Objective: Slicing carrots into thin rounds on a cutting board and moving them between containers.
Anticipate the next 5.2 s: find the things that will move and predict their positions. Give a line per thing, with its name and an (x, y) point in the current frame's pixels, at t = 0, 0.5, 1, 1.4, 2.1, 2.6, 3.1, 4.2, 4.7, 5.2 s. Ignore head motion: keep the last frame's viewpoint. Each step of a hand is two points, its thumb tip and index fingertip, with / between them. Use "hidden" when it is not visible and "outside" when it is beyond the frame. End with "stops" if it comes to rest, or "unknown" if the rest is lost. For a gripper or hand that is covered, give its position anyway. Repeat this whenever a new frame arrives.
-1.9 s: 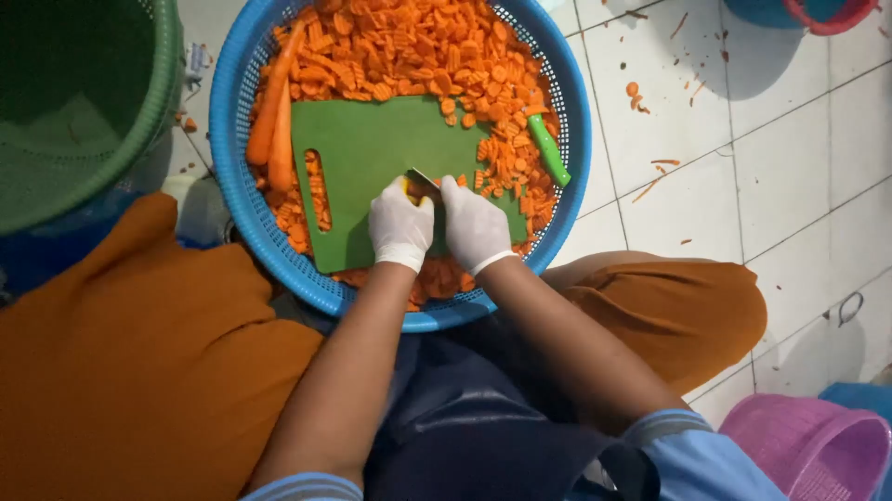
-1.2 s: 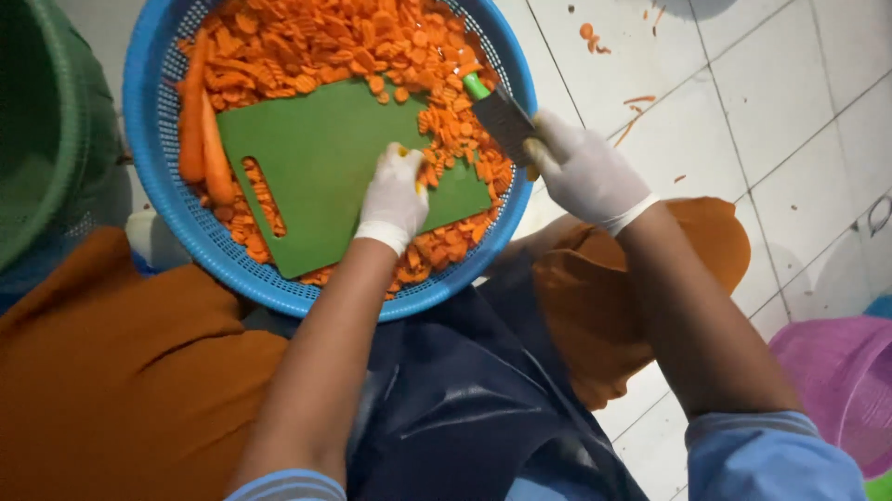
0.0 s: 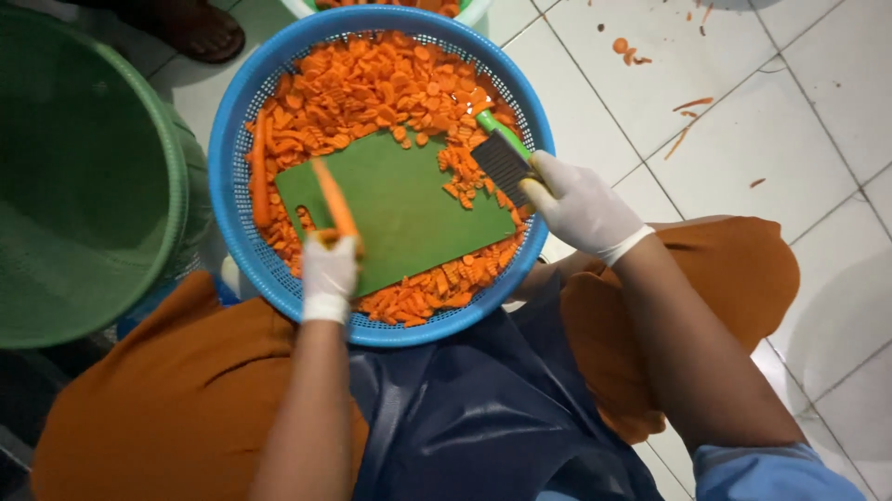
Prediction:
crinkle-cut knife: (503, 166) (418, 205) (419, 213) (397, 146) (462, 213) (422, 34) (422, 218) (414, 224) stops
peeled carrot: (336, 206) (395, 242) (395, 244) (394, 241) (394, 243) (380, 242) (391, 247) (394, 249) stops
left hand: (354, 238)/(338, 236) (395, 260)/(389, 243) (396, 255)/(391, 243) (399, 254)/(384, 243) (403, 254)/(387, 243) (407, 242)/(386, 237) (418, 242)/(393, 245) (420, 243)/(399, 242) stops
right hand: (525, 184)/(528, 183) (450, 222)/(441, 209) (452, 221)/(440, 207) (424, 164)/(416, 146) (493, 221)/(484, 208) (440, 88)/(434, 74) (445, 235)/(448, 221) (445, 237)/(437, 221) stops

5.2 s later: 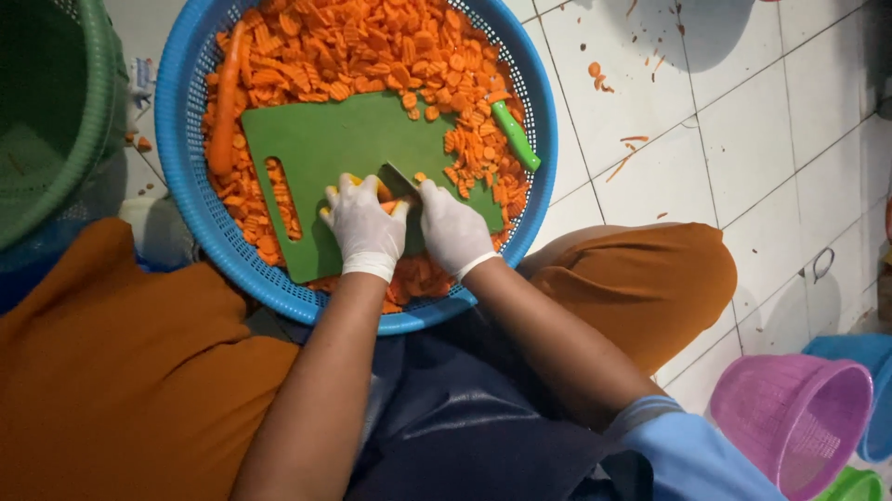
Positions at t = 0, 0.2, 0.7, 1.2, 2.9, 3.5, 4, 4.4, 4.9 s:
crinkle-cut knife: (399, 182) (404, 190) (400, 191) (401, 183) (382, 179) (379, 183) (374, 180) (371, 180) (362, 184)
peeled carrot: (387, 206) (388, 207) (385, 210) (386, 203) (365, 201) (364, 202) (364, 202) (362, 205) (358, 210)
left hand: (401, 209)/(380, 199) (399, 209)/(383, 201) (397, 212)/(378, 197) (395, 213)/(377, 203) (386, 207)/(358, 197) (385, 208)/(357, 197) (380, 208)/(350, 194) stops
right hand: (428, 210)/(424, 190) (434, 220)/(429, 196) (430, 221)/(426, 200) (426, 211)/(423, 200) (412, 207)/(410, 197) (411, 212)/(407, 195) (406, 210)/(404, 197) (406, 205)/(402, 197) (398, 208)/(395, 197)

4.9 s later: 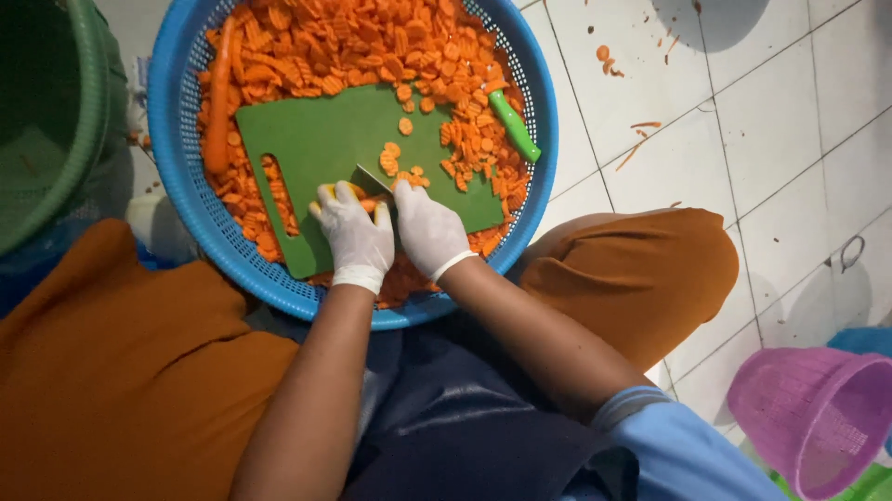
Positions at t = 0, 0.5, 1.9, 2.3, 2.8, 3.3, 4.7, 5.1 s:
peeled carrot: (368, 206) (363, 202) (355, 204) (354, 203) (354, 206) (351, 211) (346, 202) (345, 201)
left hand: (386, 208)/(355, 192) (389, 202)/(358, 195) (382, 204)/(346, 199) (382, 207)/(348, 199) (379, 207)/(349, 202) (376, 208)/(347, 197) (368, 203)/(345, 199) (368, 207)/(341, 199)

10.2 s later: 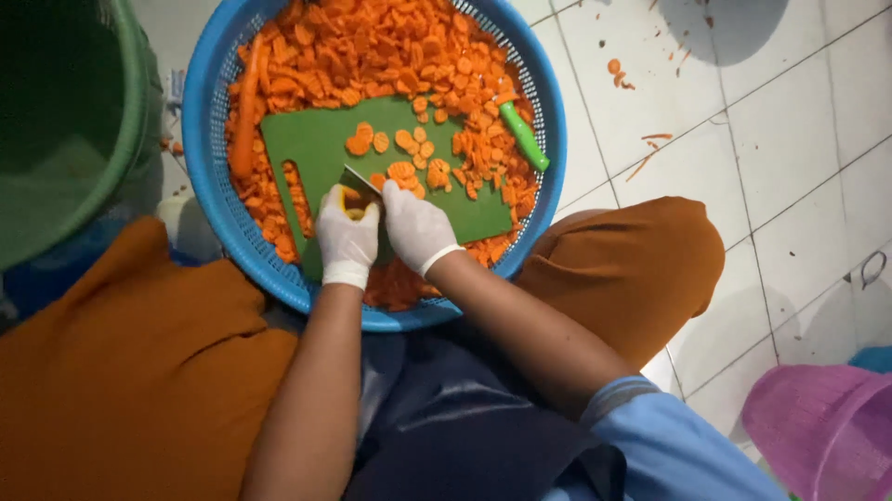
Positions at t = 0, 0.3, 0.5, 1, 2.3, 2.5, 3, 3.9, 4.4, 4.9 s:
crinkle-cut knife: (361, 184) (386, 186) (420, 184) (468, 150) (440, 166) (436, 172) stops
peeled carrot: (353, 202) (347, 205) (347, 192) (384, 148) (396, 183) (400, 181) (417, 188) stops
left hand: (380, 209)/(363, 203) (368, 208)/(355, 204) (376, 184)/(356, 180) (399, 166)/(396, 144) (404, 200)/(398, 175) (407, 198)/(401, 172) (416, 207)/(412, 190) (412, 204)/(405, 182) (433, 219)/(411, 175) (419, 215)/(409, 177)
right hand: (397, 207)/(393, 201) (406, 213)/(409, 203) (434, 212)/(440, 198) (483, 182)/(489, 172) (461, 187)/(462, 183) (460, 193)/(456, 189) stops

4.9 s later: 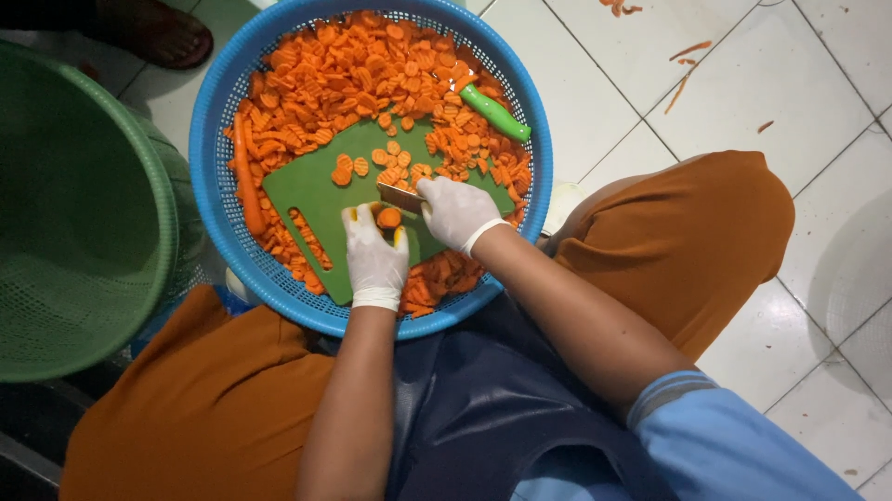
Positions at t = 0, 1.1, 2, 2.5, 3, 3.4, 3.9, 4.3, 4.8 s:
crinkle-cut knife: (400, 198) (393, 197) (387, 204) (388, 209) (380, 209) (377, 212) (375, 209) (389, 206) (426, 157)
peeled carrot: (389, 218) (387, 213) (381, 218) (383, 218) (380, 227) (377, 230) (372, 227) (378, 229) (418, 211)
left hand: (404, 233)/(378, 207) (402, 225)/(378, 208) (393, 227)/(368, 219) (388, 224)/(374, 221) (391, 217)/(380, 227) (387, 219)/(380, 229) (385, 226)/(378, 229) (384, 227)/(373, 229) (426, 230)/(409, 206)
right hand: (426, 205)/(426, 200) (421, 210)/(418, 203) (414, 217)/(413, 210) (413, 224)/(416, 217) (407, 226)/(406, 214) (409, 227)/(403, 217) (403, 226)/(399, 215) (410, 223)/(413, 211) (444, 178)/(449, 170)

